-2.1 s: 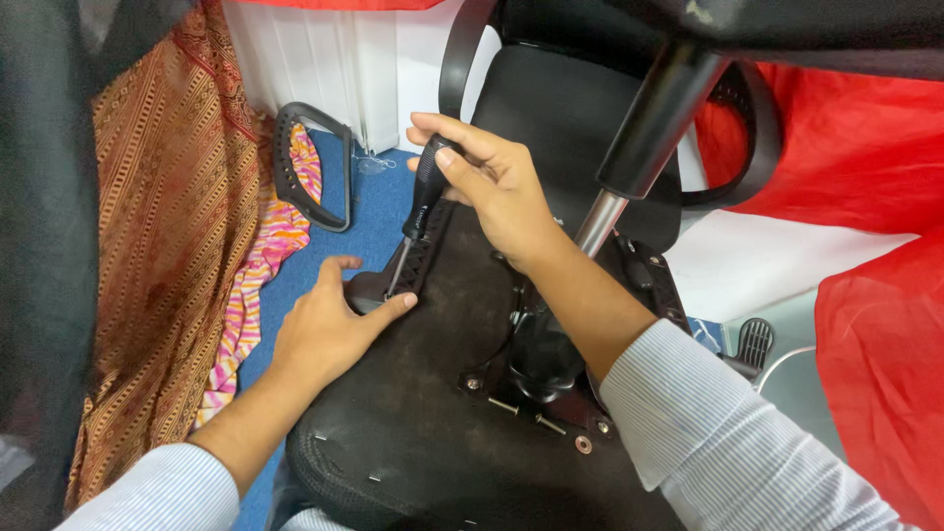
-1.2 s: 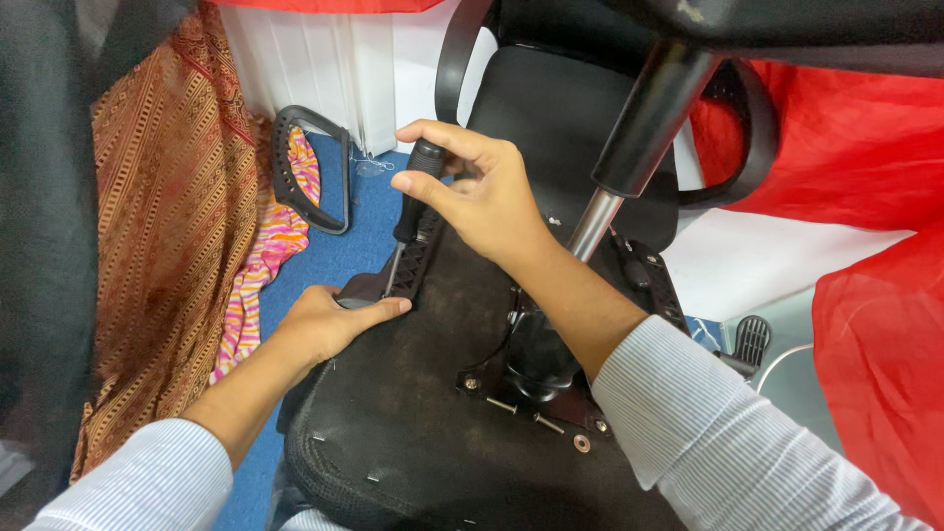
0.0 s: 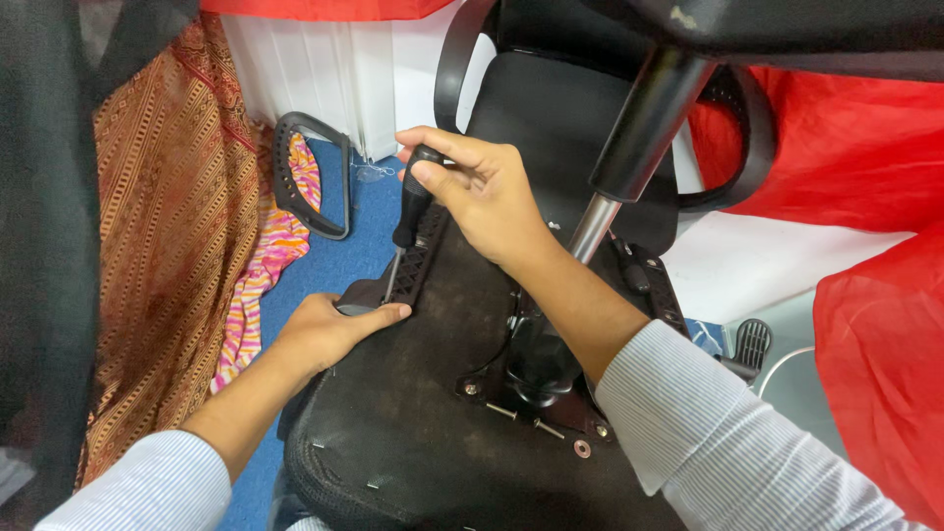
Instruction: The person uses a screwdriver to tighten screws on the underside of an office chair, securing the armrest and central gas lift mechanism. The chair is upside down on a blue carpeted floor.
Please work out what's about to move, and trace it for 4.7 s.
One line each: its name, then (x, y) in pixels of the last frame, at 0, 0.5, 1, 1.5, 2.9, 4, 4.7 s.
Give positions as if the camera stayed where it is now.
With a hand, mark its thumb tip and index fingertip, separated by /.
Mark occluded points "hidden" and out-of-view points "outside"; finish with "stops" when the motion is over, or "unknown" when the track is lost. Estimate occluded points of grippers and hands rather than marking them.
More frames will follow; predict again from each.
black-handled screwdriver: (409, 223) (410, 221) (403, 222) (406, 222) (645, 221) (700, 388) (668, 459)
left hand: (401, 312)/(365, 326) (401, 311)/(361, 324) (401, 313)/(367, 323) (400, 311)/(361, 323) (400, 314)/(376, 310) (497, 445)/(489, 372) (491, 497)/(488, 420)
right hand: (415, 171)/(397, 139) (415, 170)/(406, 131) (409, 169)/(394, 135) (411, 170)/(402, 136) (739, 203)/(761, 172) (734, 302)/(700, 286) (597, 405)/(601, 394)

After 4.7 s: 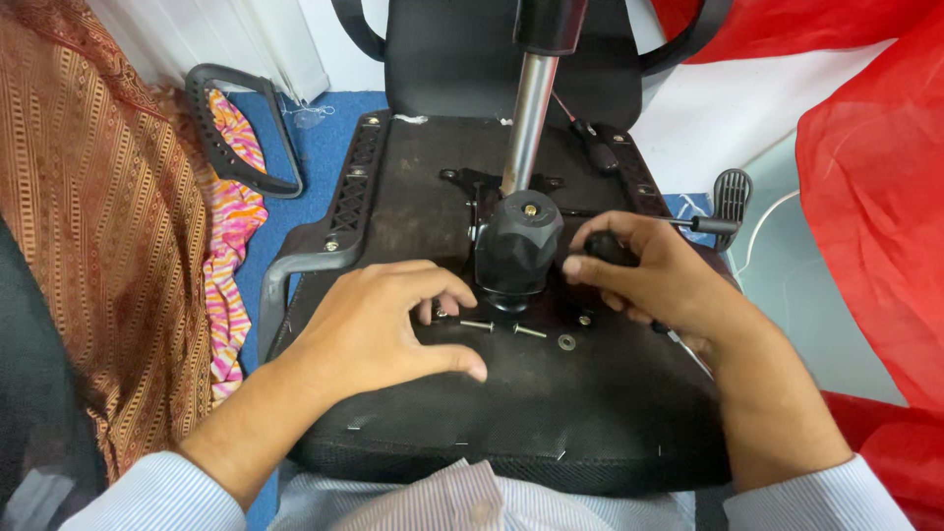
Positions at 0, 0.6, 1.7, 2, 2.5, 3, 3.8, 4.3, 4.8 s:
black-handled screwdriver: (649, 305) (583, 300) (601, 162) (595, 157) (609, 113) (572, 127) (565, 137) (548, 143) (554, 144)
silver bolt: (476, 324) (483, 322) (506, 185) (514, 178) (568, 148) (553, 170) (551, 174) (547, 173) hidden
left hand: (475, 375)/(461, 307) (490, 345)/(487, 320) (487, 177)/(493, 165) (511, 170)/(514, 157) (476, 200)/(474, 170) (478, 206)/(477, 179) stops
right hand: (570, 271)/(574, 261) (548, 350)/(545, 306) (526, 178)/(536, 130) (523, 176)/(529, 130) (575, 133)/(582, 107) (560, 160)/(560, 130) (551, 167)/(555, 144) (544, 168)/(541, 149) (539, 163)/(546, 135)

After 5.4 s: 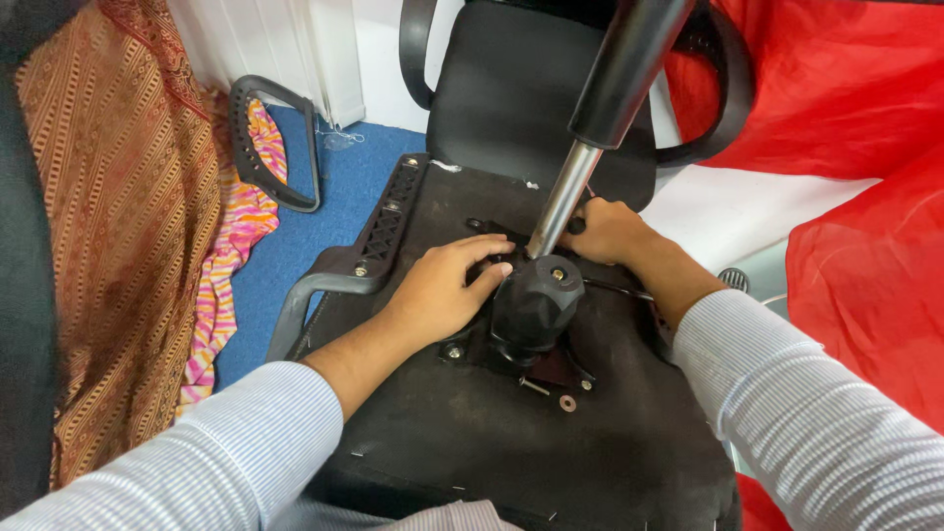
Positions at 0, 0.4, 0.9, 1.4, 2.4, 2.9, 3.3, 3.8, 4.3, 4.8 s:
black-handled screwdriver: (577, 226) (576, 227) (575, 224) (577, 221) (645, 157) (627, 168) (624, 172) (628, 181) (634, 177) (626, 181)
right hand: (554, 242)/(580, 224) (567, 244)/(576, 228) (560, 240)/(577, 214) (560, 235)/(575, 223) (654, 94)/(672, 78) (638, 113)/(655, 94) (634, 115)/(655, 94) (636, 124)/(657, 104) (650, 115)/(673, 94) (634, 121)/(658, 93)

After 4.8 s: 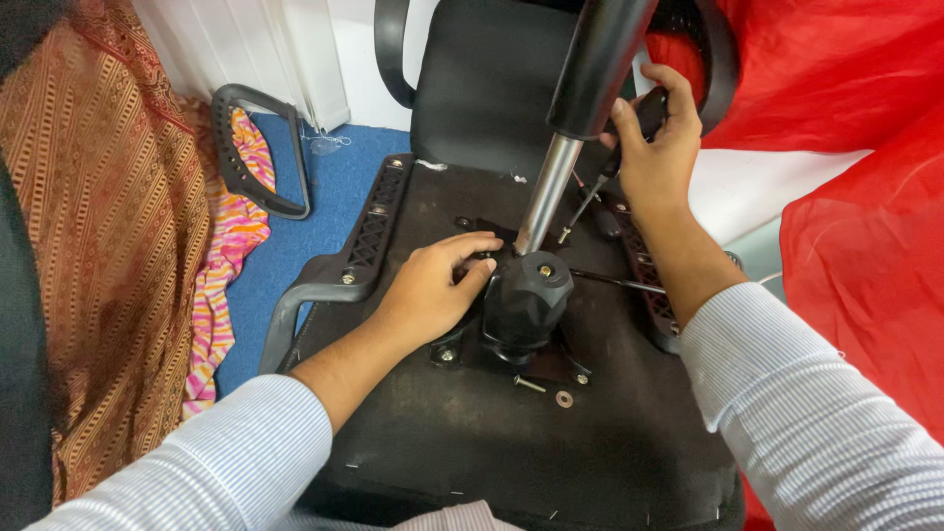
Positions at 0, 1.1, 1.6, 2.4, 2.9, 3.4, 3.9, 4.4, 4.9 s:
silver bolt: (563, 235) (568, 234) (568, 233) (566, 231) (570, 233) (572, 228) (577, 224) (587, 221) (586, 224)
left hand: (490, 267)/(496, 242) (534, 205)/(551, 227) (533, 204)/(550, 227) stops
right hand: (616, 103)/(639, 72) (601, 106)/(613, 69) (617, 107)/(622, 74) (627, 118)/(621, 91) (608, 103)/(609, 80) (607, 116)/(620, 94) (609, 107)/(621, 83) (653, 107)/(647, 79) (642, 100)/(636, 74)

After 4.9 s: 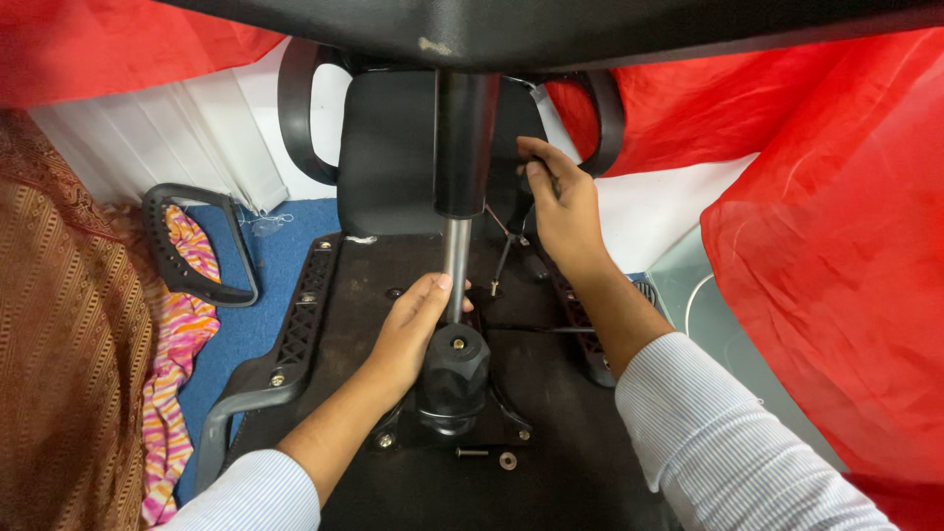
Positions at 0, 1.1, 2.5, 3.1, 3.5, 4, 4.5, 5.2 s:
right hand: (528, 162)/(519, 139) (514, 169)/(523, 176) (512, 167)/(495, 161) (508, 162)/(508, 159) (513, 165)/(497, 156) (526, 169)/(510, 158) (530, 168)/(510, 161) (500, 172)/(520, 166)

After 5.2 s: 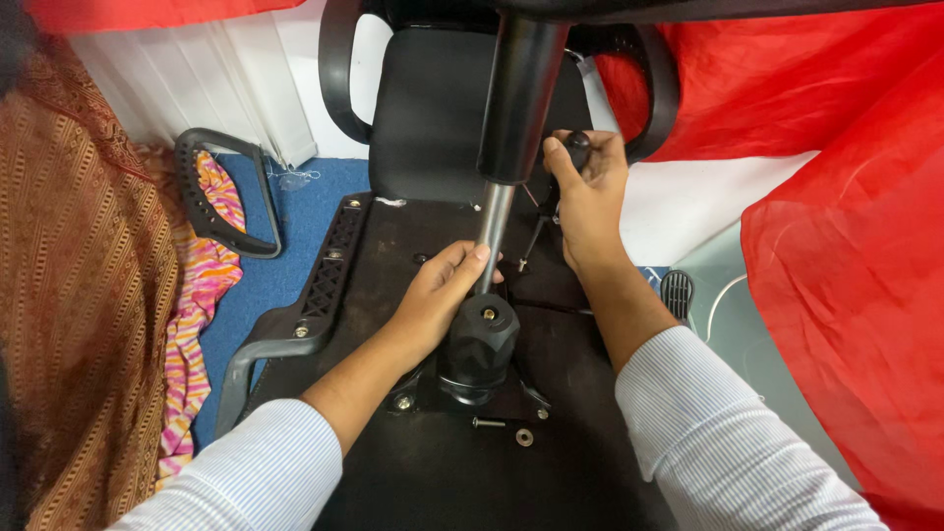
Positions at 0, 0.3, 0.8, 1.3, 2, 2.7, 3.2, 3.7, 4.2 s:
right hand: (553, 139)/(574, 135) (582, 139)/(571, 130) (582, 142)/(573, 130) (588, 144)/(567, 133) (573, 151)/(576, 150) (584, 139)/(568, 133) (579, 137)/(559, 133) (581, 146)/(561, 139) (575, 148)/(564, 137)

